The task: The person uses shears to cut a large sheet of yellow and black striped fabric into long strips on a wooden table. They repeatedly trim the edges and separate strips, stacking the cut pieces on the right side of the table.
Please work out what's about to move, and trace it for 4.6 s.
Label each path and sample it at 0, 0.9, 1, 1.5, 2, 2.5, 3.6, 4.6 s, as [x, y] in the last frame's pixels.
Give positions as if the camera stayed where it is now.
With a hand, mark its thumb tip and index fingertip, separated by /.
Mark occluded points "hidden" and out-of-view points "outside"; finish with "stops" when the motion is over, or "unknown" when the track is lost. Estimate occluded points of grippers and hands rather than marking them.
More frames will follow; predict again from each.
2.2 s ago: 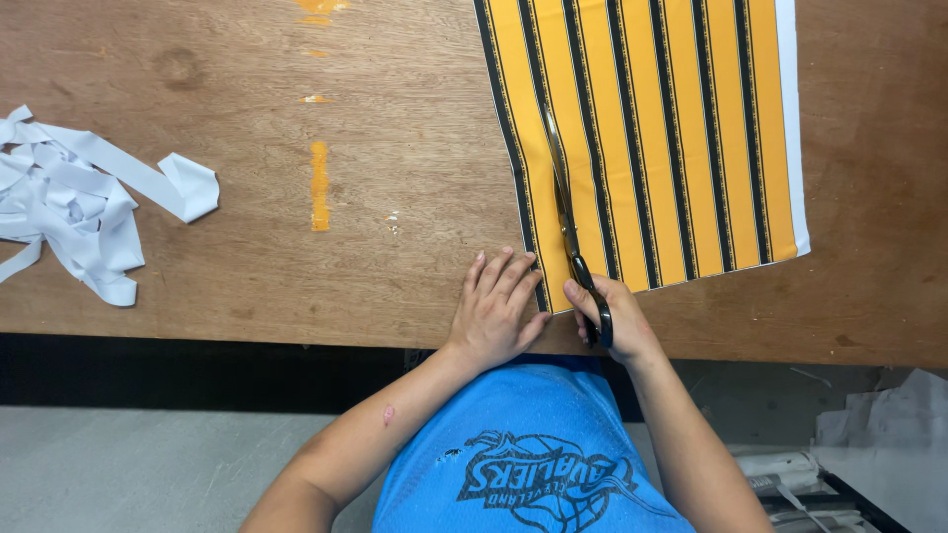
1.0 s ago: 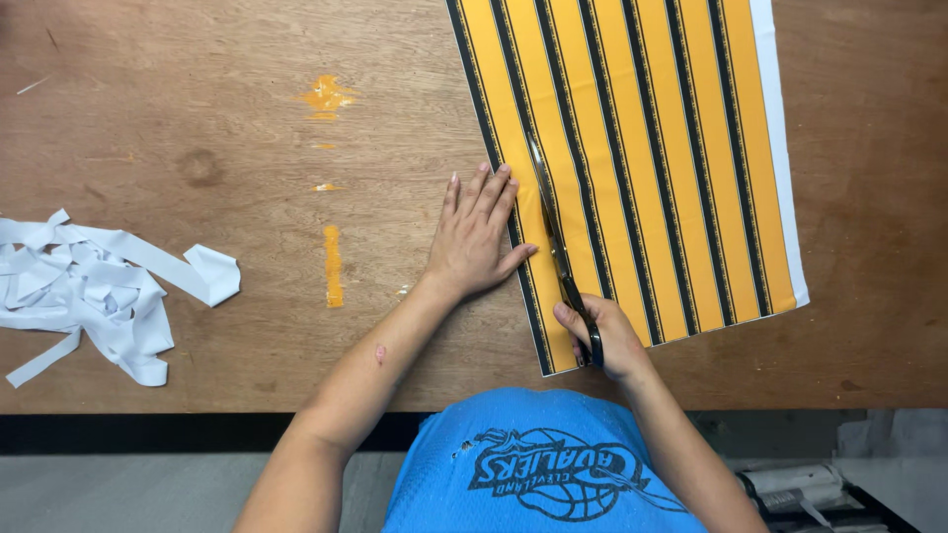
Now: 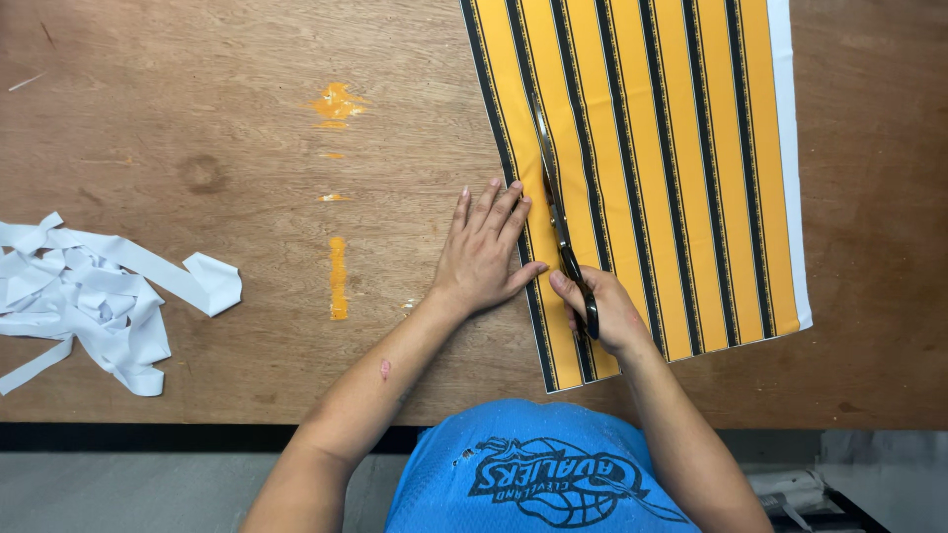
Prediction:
large black-handled shears: [558, 230] [556, 185] [553, 180] [551, 167] [542, 135] [538, 120] [526, 58] outside
left hand: [543, 265]/[523, 198] [543, 267]/[523, 199] [543, 267]/[522, 197] [543, 265]/[525, 197] [542, 259]/[522, 190] [494, 43]/outside stops
right hand: [553, 273]/[564, 300] [552, 231]/[565, 263] [549, 226]/[563, 259] [550, 209]/[560, 244] [528, 181]/[542, 209] [535, 160]/[552, 195] [524, 103]/[542, 146] [507, 32]/[524, 87]

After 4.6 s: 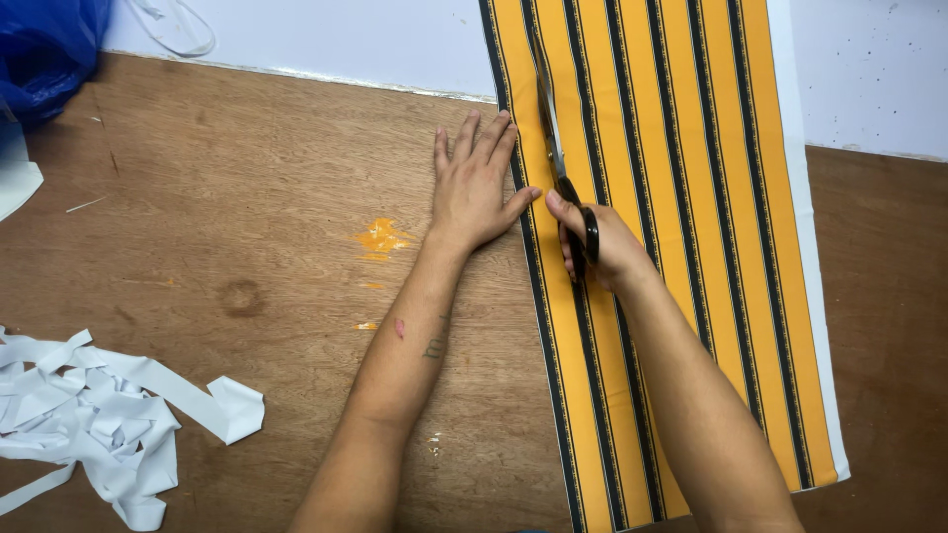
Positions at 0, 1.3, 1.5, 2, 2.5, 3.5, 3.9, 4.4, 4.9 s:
large black-handled shears: [558, 163] [548, 110] [546, 103] [543, 64] [539, 57] [796, 467] [805, 443] [758, 423] [758, 423]
yellow and black fabric strip: hidden hidden hidden hidden hidden [528, 310] [551, 375] [682, 275] hidden
left hand: [535, 191]/[509, 125] [533, 189]/[507, 122] [534, 188]/[506, 120] [535, 187]/[508, 117] [534, 188]/[506, 117] [513, 260]/[512, 252] [538, 425]/[541, 382] [681, 296]/[652, 282] [908, 398]/[916, 361]
right hand: [553, 194]/[566, 238] [531, 134]/[557, 172] [535, 128]/[557, 173] [530, 86]/[553, 135] [526, 77]/[548, 128] [759, 493]/[766, 521] [758, 489]/[777, 502] outside outside

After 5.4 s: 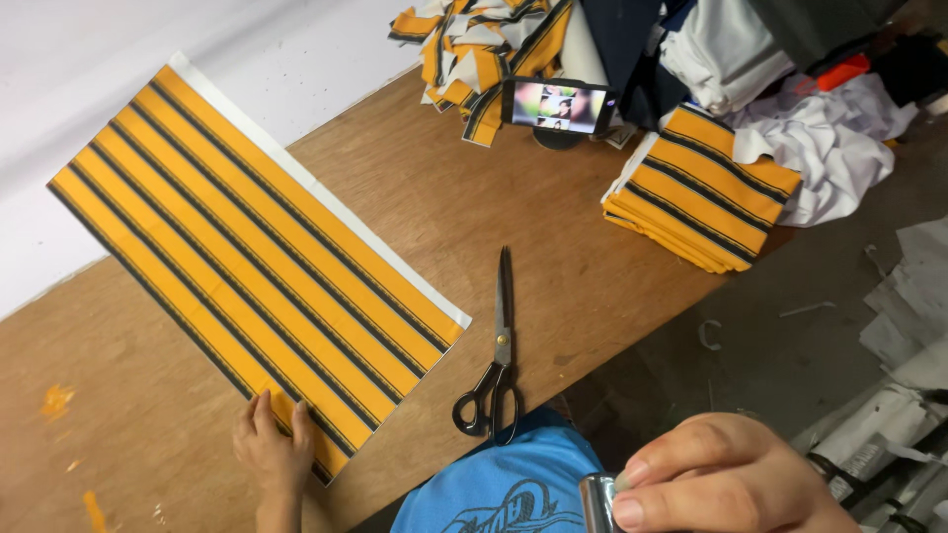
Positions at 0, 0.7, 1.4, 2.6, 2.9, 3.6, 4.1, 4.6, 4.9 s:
large black-handled shears: [501, 355] [501, 355] [501, 355] [511, 512] [436, 502] [415, 497] [427, 502] [385, 475] [382, 473]
small metallic vape device: [600, 503] [660, 485] [660, 243] hidden hidden hidden hidden hidden hidden
left hand: [301, 405]/[267, 392] [315, 441]/[275, 425] [320, 447]/[291, 421] [313, 471]/[282, 434] [312, 476]/[279, 438] unknown
right hand: [636, 527]/[661, 532] [728, 527]/[729, 515] [645, 256]/[680, 238] outside outside outside outside outside [371, 532]/outside

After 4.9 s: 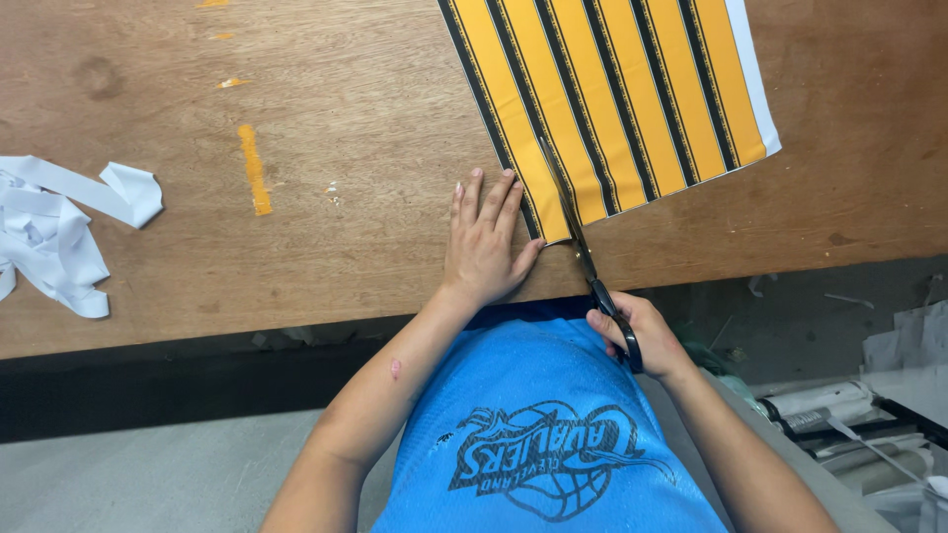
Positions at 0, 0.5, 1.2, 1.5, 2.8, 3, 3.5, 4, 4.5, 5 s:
large black-handled shears: [584, 259] [586, 258] [571, 220] [567, 199] [548, 144] [544, 132] [544, 124] [525, 78] [518, 61] [501, 20]
left hand: [540, 242]/[517, 180] [539, 241]/[516, 180] [538, 239]/[514, 179] [537, 238]/[514, 177] [508, 130]/[474, 53] [507, 127]/[474, 53] [506, 123]/[473, 48] [505, 120]/[471, 45] stops
right hand: [588, 313]/[602, 328] [586, 316]/[603, 330] [565, 277]/[587, 294] [568, 257]/[585, 279] [545, 193]/[564, 219] [541, 185]/[558, 212] [541, 176]/[561, 201] [523, 127]/[544, 156] [517, 112]/[537, 145] [497, 72]/[520, 104]

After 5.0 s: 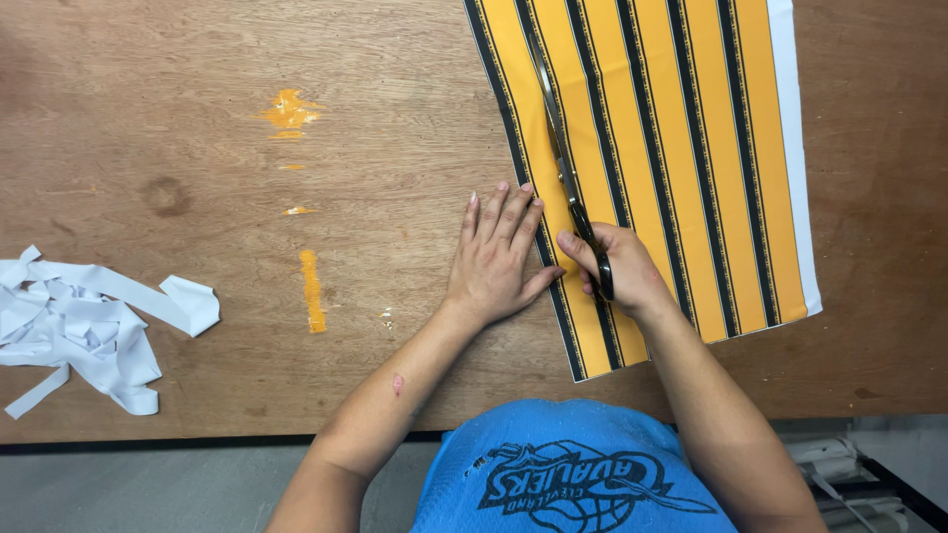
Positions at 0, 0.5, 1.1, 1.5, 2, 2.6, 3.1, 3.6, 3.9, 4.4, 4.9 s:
large black-handled shears: [569, 185] [565, 160] [561, 134] [548, 92] [547, 73] [537, 39] [529, 14] [529, 17] outside outside outside
left hand: [557, 271]/[534, 201] [559, 272]/[535, 201] [559, 267]/[533, 196] [557, 266]/[532, 196] [553, 250]/[531, 182] outside outside outside outside stops
right hand: [559, 235]/[577, 262] [562, 211]/[578, 243] [546, 185]/[564, 211] [544, 138]/[566, 178] [533, 124]/[559, 158] [530, 83]/[555, 128] [520, 59]/[549, 106] [512, 72]/[540, 107] [508, 15]/[538, 71] outside/[525, 37] outside

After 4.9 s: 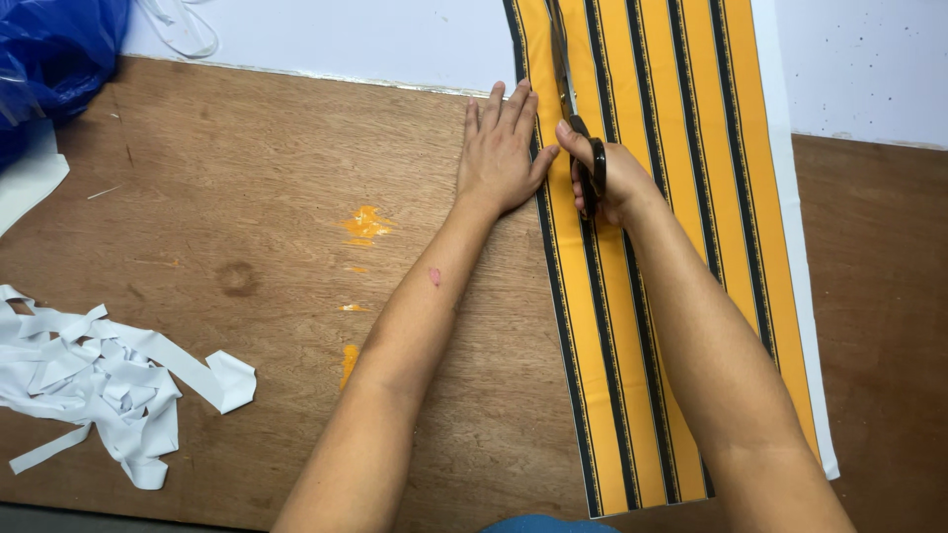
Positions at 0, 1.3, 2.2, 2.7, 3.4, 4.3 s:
large black-handled shears: [569, 104] [562, 54] [568, 40] [592, 82] [876, 482] [851, 456]
yellow and black fabric strip: hidden hidden hidden [565, 233] [544, 328] [607, 361]
left hand: [555, 146]/[529, 91] [555, 142]/[530, 87] [561, 141]/[536, 82] [577, 128]/[555, 67] [541, 343]/[533, 311] [639, 363]/[624, 343]
right hand: [560, 125]/[577, 171] [549, 70]/[565, 118] [554, 59]/[568, 104] [573, 93]/[589, 129] [811, 478]/[816, 498] [905, 467]/[904, 484]

